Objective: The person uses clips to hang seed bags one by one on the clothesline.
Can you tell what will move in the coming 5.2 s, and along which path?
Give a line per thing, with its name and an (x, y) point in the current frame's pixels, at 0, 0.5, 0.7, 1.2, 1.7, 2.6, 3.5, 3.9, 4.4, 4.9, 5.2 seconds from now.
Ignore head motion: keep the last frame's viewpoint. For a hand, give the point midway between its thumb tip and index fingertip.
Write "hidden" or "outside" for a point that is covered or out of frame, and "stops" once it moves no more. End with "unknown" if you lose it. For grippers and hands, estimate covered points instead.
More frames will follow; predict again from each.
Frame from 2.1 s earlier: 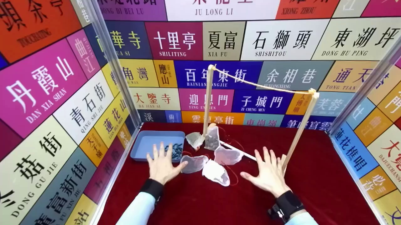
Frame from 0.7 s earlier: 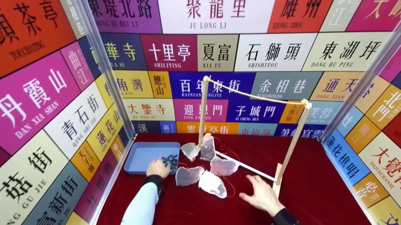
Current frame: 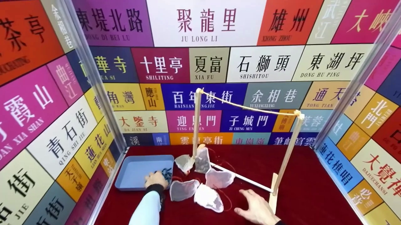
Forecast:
mesh bag of dark seeds: (184, 190) (184, 190) (184, 190) (184, 190) (184, 190) (184, 190) (184, 190) (184, 189) (186, 185) (191, 173) (199, 150)
teal clip: hidden hidden hidden (155, 171) (177, 166) (206, 185) (213, 187) (222, 194) (220, 203) (224, 185) (222, 150)
left hand: (168, 175) (166, 174) (166, 172) (164, 166) (186, 161) (214, 180) (216, 182) (197, 185) (187, 183) (192, 167) (199, 144)
right hand: (241, 197) (239, 199) (237, 200) (235, 199) (228, 194) (216, 190) (220, 192) (232, 200) (231, 208) (236, 185) (239, 150)

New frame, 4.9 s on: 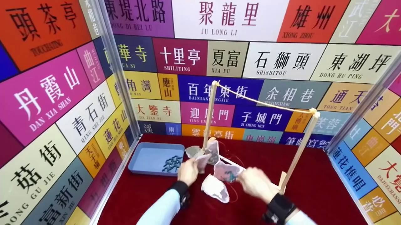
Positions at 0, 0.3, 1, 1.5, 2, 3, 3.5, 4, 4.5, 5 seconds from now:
mesh bag of dark seeds: (201, 162) (211, 140) (218, 110) (219, 105) (219, 105) (222, 108) stops
teal clip: (231, 177) (233, 143) (232, 90) (228, 94) (224, 99) stops
left hand: (202, 157) (210, 136) (219, 106) (219, 101) (223, 101) (195, 121) (177, 144) (172, 159) (173, 163) (172, 166)
right hand: (244, 178) (250, 144) (247, 88) (241, 88) (238, 98) (244, 137) (247, 158) (246, 174) (242, 181) (243, 186)

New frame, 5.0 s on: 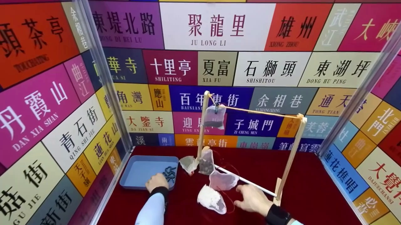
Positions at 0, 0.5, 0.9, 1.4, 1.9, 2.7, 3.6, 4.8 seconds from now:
mesh bag of white seeds: (212, 199) (212, 199) (212, 199) (212, 199) (212, 199) (212, 199) (217, 200) (219, 169)
teal clip: hidden hidden hidden (181, 167) (213, 183) (226, 191) (236, 195) (236, 151)
left hand: (166, 178) (168, 176) (167, 171) (187, 164) (221, 178) (221, 182) (219, 196) (222, 160)
right hand: (240, 195) (240, 196) (240, 198) (234, 195) (226, 189) (238, 196) (247, 198) (252, 154)

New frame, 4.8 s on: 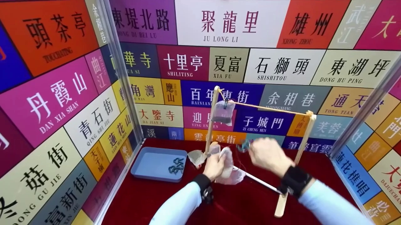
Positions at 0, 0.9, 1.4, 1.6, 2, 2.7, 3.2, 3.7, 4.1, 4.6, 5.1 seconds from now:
mesh bag of white seeds: (226, 162) (229, 132) (233, 132) (234, 131) (235, 131) (240, 127) stops
teal clip: (243, 146) (241, 117) (241, 121) (241, 121) (242, 121) (242, 118) stops
left hand: (229, 154) (234, 125) (238, 124) (239, 123) (238, 126) (200, 137) (180, 154) (188, 167) (182, 171) (176, 171) (179, 173)
right hand: (259, 150) (256, 111) (255, 117) (254, 118) (251, 119) (256, 132) (259, 165) (257, 182) (257, 186) (257, 190) (259, 192)

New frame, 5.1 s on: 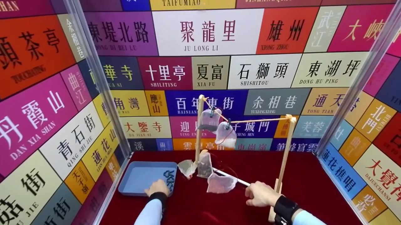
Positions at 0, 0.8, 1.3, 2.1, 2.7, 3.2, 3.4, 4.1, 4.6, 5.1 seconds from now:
mesh bag of greenish seeds: (187, 168) (187, 168) (187, 168) (187, 168) (187, 168) (186, 167) (186, 167) (201, 165) (219, 171) (230, 155)
teal clip: hidden (168, 171) (192, 177) (221, 198) (230, 199) (231, 202) (231, 202) (233, 171) (245, 118) (245, 127)
left hand: (170, 185) (176, 168) (198, 173) (220, 189) (198, 178) (197, 178) (197, 171) (207, 155) (226, 155) (235, 143)
right hand: (251, 198) (248, 199) (233, 194) (232, 198) (241, 197) (242, 201) (242, 201) (247, 170) (259, 119) (253, 119)

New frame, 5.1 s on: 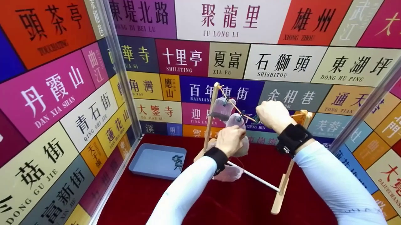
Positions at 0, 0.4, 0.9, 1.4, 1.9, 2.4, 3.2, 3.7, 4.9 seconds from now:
mesh bag of greenish seeds: (241, 144) (246, 133) (251, 133) (250, 133) (251, 135) (252, 131) stops
left hand: (246, 134) (249, 120) (255, 117) (255, 117) (253, 120) (214, 126) (179, 160) unknown
right hand: (268, 111) (267, 116) (267, 114) (262, 124) (264, 130) (266, 143) (259, 164) (263, 171) (260, 180)

